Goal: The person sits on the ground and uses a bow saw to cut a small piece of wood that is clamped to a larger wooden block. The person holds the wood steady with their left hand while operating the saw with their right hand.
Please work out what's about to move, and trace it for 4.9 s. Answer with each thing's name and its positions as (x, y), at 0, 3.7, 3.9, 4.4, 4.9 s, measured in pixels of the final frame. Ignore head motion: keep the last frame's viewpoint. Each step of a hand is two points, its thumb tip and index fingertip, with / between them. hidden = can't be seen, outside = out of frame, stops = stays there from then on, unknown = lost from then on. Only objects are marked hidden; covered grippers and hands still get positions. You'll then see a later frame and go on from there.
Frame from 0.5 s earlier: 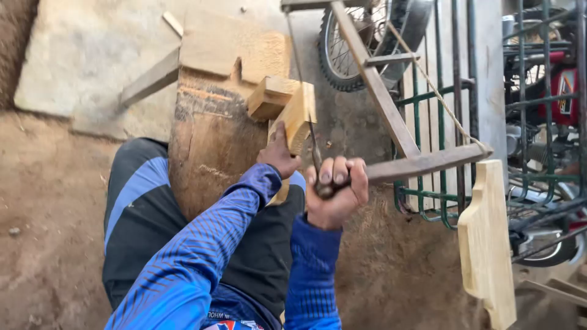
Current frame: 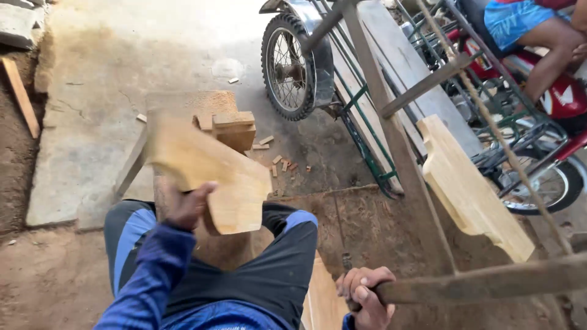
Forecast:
wooden bow saw: (404, 151) hidden (322, 204) (342, 226) (340, 218)
light wooden board with curved edges: (213, 174) outside (49, 307) (258, 125) (267, 142)
left hand: (212, 184)/(210, 174) (162, 284)/(40, 218) (211, 232)/(156, 151) (259, 139)/(227, 76) (277, 133)/(258, 82)
right hand: (363, 291)/(367, 283) (304, 244)/(308, 254) (299, 246)/(302, 252) (311, 267)/(312, 274) (312, 260)/(313, 266)

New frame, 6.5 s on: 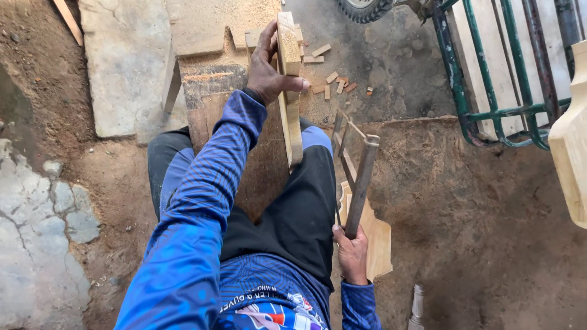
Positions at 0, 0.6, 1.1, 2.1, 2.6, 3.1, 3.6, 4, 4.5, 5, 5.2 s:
wooden bow saw: (354, 174) (395, 167) (459, 169) (423, 148) (410, 134) (414, 138) (410, 172) (414, 169) (401, 140) (406, 138) (406, 134)
light wooden board with curved edges: (290, 90) (291, 95) (292, 106) (290, 104) (290, 108) (287, 100) (288, 102) (287, 101) (280, 97) (285, 103) (288, 104)
left hand: (307, 87)/(281, 19) (305, 93)/(287, 30) (305, 106)/(291, 33) (289, 74)/(279, 50) (291, 80)/(278, 52) (285, 76)/(268, 30) (287, 79)/(266, 22) (286, 76)/(265, 23) (278, 75)/(265, 33) (282, 79)/(265, 35) (284, 81)/(265, 37)
right hand: (336, 228)/(340, 228) (355, 248)/(357, 247) (385, 302)/(396, 290) (352, 258)/(360, 249) (355, 249)/(360, 243) (354, 255)/(352, 247) (370, 311)/(355, 306) (372, 308)/(355, 301) (369, 300)/(356, 299) (376, 303)/(363, 302) (375, 300)/(361, 300)

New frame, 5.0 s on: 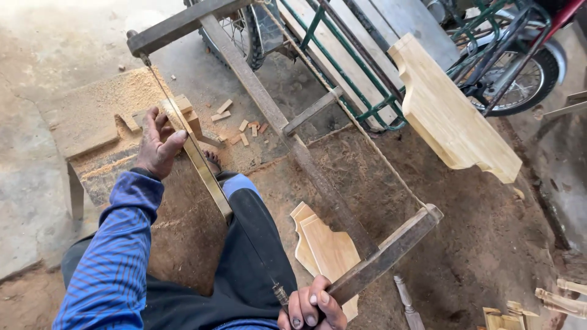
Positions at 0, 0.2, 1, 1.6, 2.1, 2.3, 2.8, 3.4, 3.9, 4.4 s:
wooden bow saw: (295, 147) (295, 145) (296, 142) (295, 148) (302, 155) (287, 136) (256, 95) (260, 98) (289, 137) (252, 93)
left hand: (181, 136)/(157, 106) (184, 137)/(158, 108) (185, 136)/(159, 107) (186, 137)/(157, 112) (188, 136)/(158, 110) (186, 138)/(159, 112) (185, 143)/(157, 116) (212, 165)/(186, 141) (218, 164)/(184, 142) (209, 162)/(150, 123)
right hand: (327, 292)/(318, 299) (327, 291)/(318, 299) (327, 289)/(319, 297) (330, 293)/(318, 294) (336, 297)/(320, 304) (311, 273)/(298, 280) (264, 192)/(253, 201) (263, 194)/(253, 203) (309, 268)/(297, 274) (253, 170)/(244, 180)

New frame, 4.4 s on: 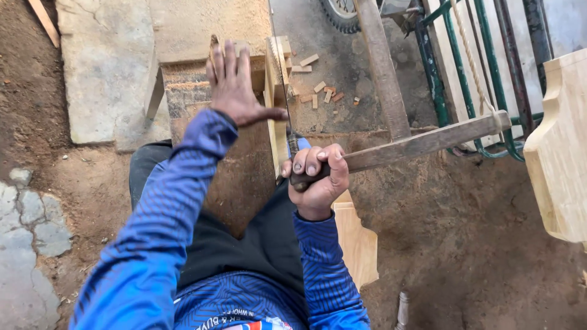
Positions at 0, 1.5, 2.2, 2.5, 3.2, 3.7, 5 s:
wooden bow saw: (381, 60) (380, 38) (390, 104) (382, 70) (376, 54) (375, 54) (388, 98)
left hand: (287, 116)/(239, 47) (282, 118)/(261, 47) (280, 117)/(265, 48) (279, 118)/(265, 52) (279, 121)/(264, 54) (297, 120)/(255, 66) (292, 124)/(252, 64)
right hand: (340, 154)/(324, 160) (333, 130)/(318, 136) (335, 250)/(339, 253) (319, 181)/(326, 189) (312, 137)/(319, 144) (304, 126)/(312, 132) (332, 246)/(338, 249)

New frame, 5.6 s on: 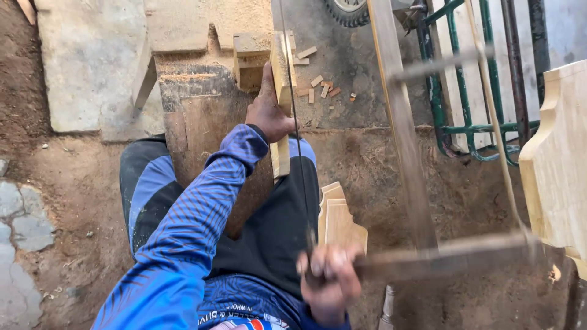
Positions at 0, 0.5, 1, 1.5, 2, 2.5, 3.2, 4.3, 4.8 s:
wooden bow saw: (404, 115) (394, 50) (404, 143) (392, 61) (394, 64) (402, 145) (398, 122) (383, 15) (376, 8)
left hand: (298, 122)/(259, 60) (293, 127)/(262, 70) (289, 125)/(259, 72) (288, 122)/(256, 73) (301, 123)/(260, 74) (294, 123)/(260, 74) (291, 124)/(260, 75) (297, 129)/(263, 81) (295, 129)/(265, 82)
right hand: (338, 258)/(345, 261) (316, 121)/(324, 129) (340, 295)/(344, 291) (315, 138)/(325, 141) (313, 138)/(323, 143) (338, 292)/(342, 291) (331, 257)/(339, 258) (318, 137)/(326, 141) (324, 135)/(327, 137)

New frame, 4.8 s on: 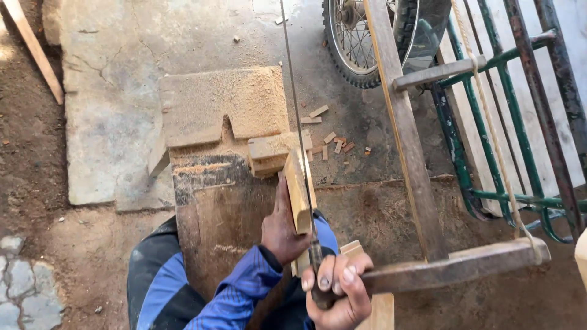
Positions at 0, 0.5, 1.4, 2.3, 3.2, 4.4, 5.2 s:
wooden bow saw: (405, 124) (401, 125) (433, 215) (432, 201) (433, 227) (424, 196) (428, 215)
left hand: (310, 228)/(276, 178) (312, 223)/(275, 180) (301, 226)/(263, 160) (297, 225)/(277, 140) stops
right hand: (350, 274)/(352, 272) (347, 275)/(349, 270) (360, 272)/(351, 277) (348, 267)/(350, 276) outside (342, 258)/(349, 268) outside

